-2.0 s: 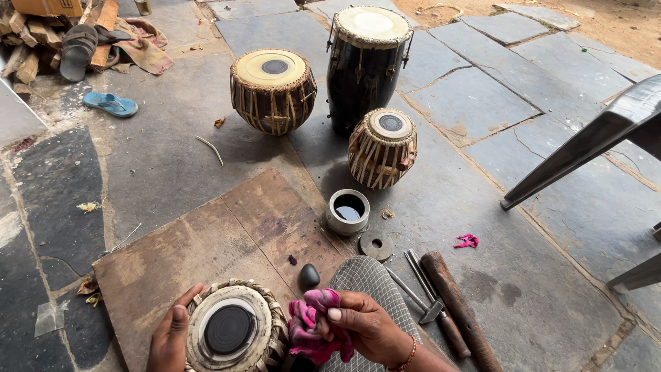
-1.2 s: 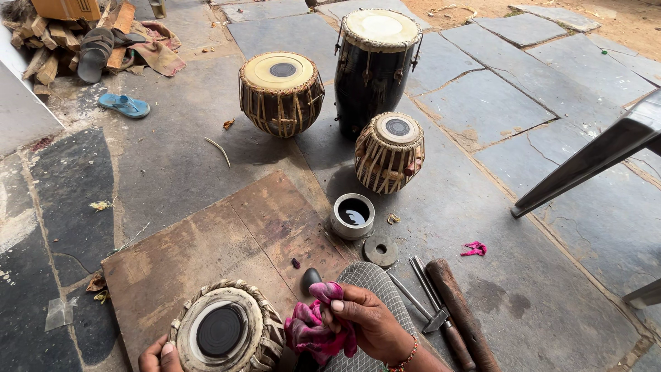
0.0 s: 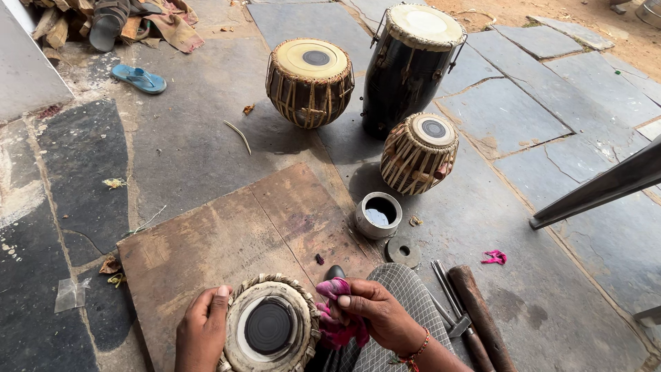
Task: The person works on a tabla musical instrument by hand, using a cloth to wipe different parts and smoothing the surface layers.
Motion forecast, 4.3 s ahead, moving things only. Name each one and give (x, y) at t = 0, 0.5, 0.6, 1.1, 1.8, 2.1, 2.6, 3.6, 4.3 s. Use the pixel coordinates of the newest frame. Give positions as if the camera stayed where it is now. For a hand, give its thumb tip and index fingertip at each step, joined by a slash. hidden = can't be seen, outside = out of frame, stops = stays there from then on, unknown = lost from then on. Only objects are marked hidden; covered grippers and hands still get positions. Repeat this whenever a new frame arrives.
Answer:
small tabla with braided pale rim: (268, 327) (271, 330) (271, 331) (269, 340) (266, 341) (264, 338) (264, 335) stops
large pink wiping cloth: (339, 314) (332, 311) (330, 310) (316, 296) (264, 305) (268, 305) (289, 308) (340, 355) (327, 359)
left hand: (223, 288)/(226, 292) (241, 284)/(256, 279) (241, 285)/(257, 279) (245, 287)/(259, 281) (245, 285)/(257, 280) (244, 287)/(256, 281) (242, 286)/(250, 281) (315, 360)/(325, 354) (298, 360)/(292, 368)
right hand: (344, 299)/(323, 289) (331, 294)/(313, 286) (325, 295)/(307, 287) (307, 285)/(288, 272) (285, 314)/(258, 316) (294, 308)/(273, 313) (314, 325)/(284, 310) outside/(349, 364) outside

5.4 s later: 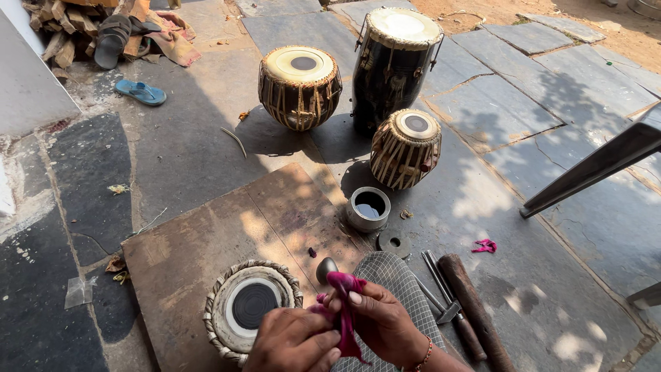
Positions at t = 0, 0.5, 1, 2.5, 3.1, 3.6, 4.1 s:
small tabla with braided pale rim: (252, 308) (254, 307) (247, 320) (241, 330) (240, 323) (243, 327) (238, 328)
large pink wiping cloth: (342, 310) (336, 308) (338, 290) (245, 298) (258, 296) (270, 310) (267, 328)
left hand: (329, 345)/(325, 332) (216, 270)/(227, 264) (203, 285)/(187, 277) (214, 289)/(225, 278) (212, 283)/(223, 275) (210, 284)/(222, 279) (199, 292)/(206, 286)
right hand: (354, 292)/(334, 289) (348, 281)/(328, 270) (358, 250)/(342, 233) (270, 296)/(246, 302) (283, 312)/(257, 297) (287, 335)/(270, 313) (271, 358)/(266, 341)

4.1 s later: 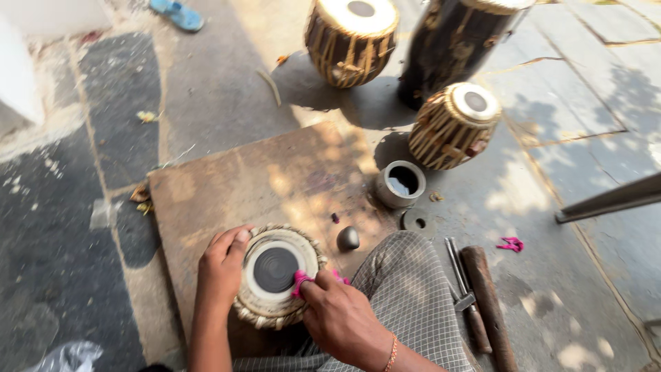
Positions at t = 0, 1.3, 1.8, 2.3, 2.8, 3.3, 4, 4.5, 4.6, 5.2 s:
small tabla with braided pale rim: (275, 275) (277, 264) (280, 274) (290, 276) (292, 282) (292, 274) (287, 273) (279, 278) (278, 279) (292, 274)
large pink wiping cloth: (308, 282) (319, 303) (384, 273) (320, 261) (297, 236) (345, 255) (338, 291) (311, 325) (312, 317) (319, 324)
left hand: (244, 233)/(249, 228) (308, 263)/(304, 286) (238, 229)/(247, 228) (240, 231)/(276, 229) (270, 232)/(281, 230) (262, 230)/(273, 228) (254, 231)/(264, 230) (245, 230)/(264, 231) (247, 231)/(264, 231) (251, 233)/(262, 232)
right hand: (308, 311)/(305, 294) (359, 332)/(351, 312) (443, 229)/(430, 225) (317, 284)/(285, 268) (318, 259)/(294, 239) (330, 228)/(325, 221) (339, 305)/(315, 281) (282, 299)/(255, 285) (286, 285)/(260, 268) (318, 318)/(303, 284)

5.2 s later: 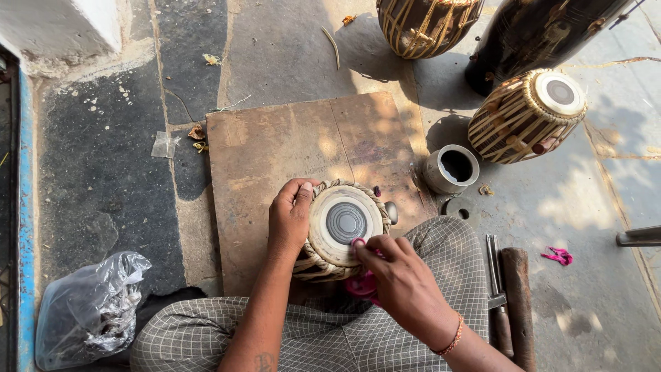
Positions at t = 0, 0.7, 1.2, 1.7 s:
small tabla with braided pale rim: (342, 229) (324, 226) (327, 228) (332, 225)
large pink wiping cloth: (362, 281) (387, 231) (389, 214) (389, 214)
left hand: (307, 183)/(316, 185) (293, 183)/(300, 186) (298, 179)/(302, 186) (304, 176)/(308, 184)
right hand: (363, 275)/(354, 240) (415, 179)/(408, 184) (380, 179)/(386, 178) (409, 157)/(415, 156)

